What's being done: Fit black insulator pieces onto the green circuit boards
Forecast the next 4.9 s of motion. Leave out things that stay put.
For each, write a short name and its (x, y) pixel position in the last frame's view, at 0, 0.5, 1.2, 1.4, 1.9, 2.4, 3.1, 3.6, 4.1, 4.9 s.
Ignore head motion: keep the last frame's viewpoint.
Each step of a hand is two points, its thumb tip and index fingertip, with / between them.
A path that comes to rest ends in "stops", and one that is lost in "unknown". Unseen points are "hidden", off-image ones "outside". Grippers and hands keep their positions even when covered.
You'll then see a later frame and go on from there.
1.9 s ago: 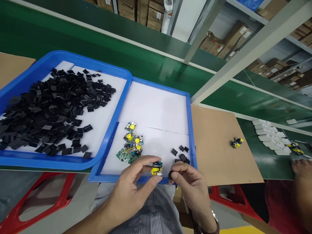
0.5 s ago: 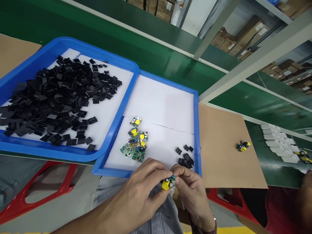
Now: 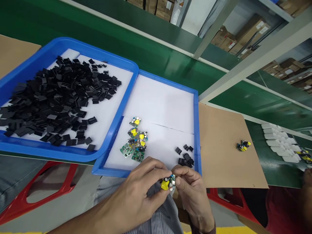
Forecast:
green circuit board with yellow transformer: (168, 183) (168, 179) (165, 178) (165, 181) (164, 184) (157, 167) (158, 169) (166, 174) (164, 178) (161, 176)
black insulator piece: hidden hidden hidden hidden hidden (164, 168) (162, 169) (172, 171) (171, 175) (168, 173)
left hand: (166, 185)/(179, 176) (165, 184)/(176, 174) (162, 182)/(174, 172) (163, 185)/(173, 174) (162, 188)/(174, 176) (156, 175)/(161, 159) (151, 173)/(165, 166) (159, 178)/(176, 166) (160, 182)/(176, 168) (159, 180)/(172, 165)
right hand: (176, 181)/(177, 174) (173, 175)/(177, 167) (172, 173)/(174, 171) (170, 176)/(171, 172) (170, 179)/(168, 178) (166, 173)/(164, 161) (162, 167)/(161, 175) (172, 171)/(168, 168) (172, 175)/(169, 179) (168, 176)/(169, 185)

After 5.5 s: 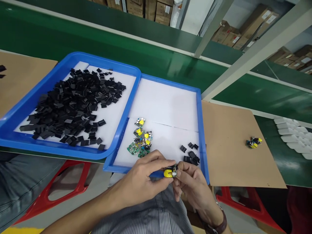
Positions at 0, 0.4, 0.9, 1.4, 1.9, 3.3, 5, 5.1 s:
green circuit board with yellow transformer: (170, 172) (165, 174) (169, 166) (171, 162) (172, 165) (171, 160) (184, 164) (197, 156)
black insulator piece: (176, 168) (174, 171) (169, 168) (168, 165) (167, 166) (166, 163) (169, 161) hidden
left hand: (166, 176)/(179, 162) (164, 176)/(175, 165) (163, 174)/(170, 161) (163, 171)/(171, 159) (162, 174)/(169, 161) (157, 169)/(166, 157) (164, 169)/(175, 158) (165, 167)/(172, 151)
right hand: (176, 171)/(179, 180) (172, 174)/(174, 183) (169, 172)/(171, 182) (168, 165)/(170, 176) (168, 166)/(170, 177) (167, 163)/(169, 174) (168, 171)/(172, 162) (186, 161)/(187, 153)

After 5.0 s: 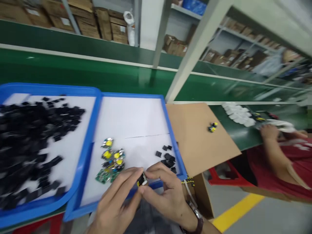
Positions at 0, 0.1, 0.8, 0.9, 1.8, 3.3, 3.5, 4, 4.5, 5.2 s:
green circuit board with yellow transformer: (142, 180) (154, 167) (212, 124) (211, 126) stops
green circuit board with yellow transformer: hidden hidden hidden hidden hidden (139, 170) (139, 173) (136, 178) (139, 178) (141, 177)
black insulator piece: hidden hidden hidden hidden (150, 166) (148, 178) (148, 177) (144, 181) (143, 176) (145, 174)
left hand: (140, 187)/(145, 173) (142, 185)/(142, 166) unknown
right hand: (143, 189)/(144, 178) (161, 170)/(159, 162) (205, 122)/(208, 117) (200, 125)/(202, 119) (152, 167)/(145, 161) (151, 180)/(150, 174) (151, 179)/(150, 175) (148, 182)/(145, 180) (146, 179)/(143, 179) (148, 177)/(146, 177)

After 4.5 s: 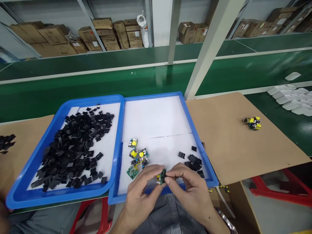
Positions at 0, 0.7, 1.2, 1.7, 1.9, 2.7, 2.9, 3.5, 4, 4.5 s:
green circuit board with yellow transformer: (161, 177) (163, 176) (164, 178) (164, 178) (164, 178) (164, 178) (164, 178) (165, 181) (169, 189) (158, 185)
black insulator piece: (166, 175) (167, 174) (168, 176) (167, 176) (168, 176) (168, 176) (167, 176) (171, 180) (174, 184) (162, 182)
left hand: (162, 182)/(163, 171) (163, 182)/(166, 170) (164, 183)/(169, 172) (164, 184)/(167, 172) (163, 183)/(166, 172) (163, 181)/(166, 171) (163, 181)/(168, 173) (164, 183)/(171, 174) (167, 192)/(174, 181) (161, 187)/(160, 177)
right hand: (168, 179)/(166, 178) (170, 176)/(168, 177) (171, 178)/(168, 180) (170, 177)/(168, 178) (171, 178)/(169, 179) (171, 178)/(169, 179) (171, 178)/(169, 179) (169, 179)/(168, 183) (173, 183)/(175, 187) (167, 194)/(163, 187)

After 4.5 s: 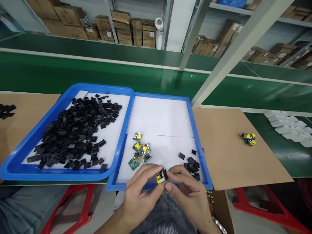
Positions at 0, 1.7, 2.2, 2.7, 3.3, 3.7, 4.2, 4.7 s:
green circuit board with yellow transformer: (146, 157) (146, 157) (146, 157) (146, 157) (159, 160) (166, 163) (167, 167) (166, 170)
black insulator piece: hidden hidden hidden (188, 174) (178, 171) (178, 166) (175, 169) (172, 168)
right hand: (168, 187)/(167, 178) (177, 159)/(177, 158) unknown

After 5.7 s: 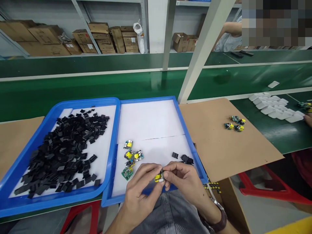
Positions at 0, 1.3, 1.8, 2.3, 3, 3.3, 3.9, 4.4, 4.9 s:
green circuit board with yellow transformer: (159, 177) (236, 124) (232, 118) hidden hidden hidden hidden hidden hidden
green circuit board with yellow transformer: (130, 163) (130, 163) (130, 163) (130, 163) (130, 163) (130, 163) (128, 166) (153, 171) (155, 174)
black insulator piece: hidden hidden hidden hidden (159, 168) (158, 179) (180, 176) (170, 177) (164, 175)
right hand: (164, 175)/(161, 173) (227, 122)/(227, 121) (221, 117)/(232, 109) (202, 135)/(201, 130) (163, 170)/(155, 167) (160, 184)/(157, 176) (181, 180)/(179, 173) (173, 179)/(170, 178) (167, 176)/(166, 174)

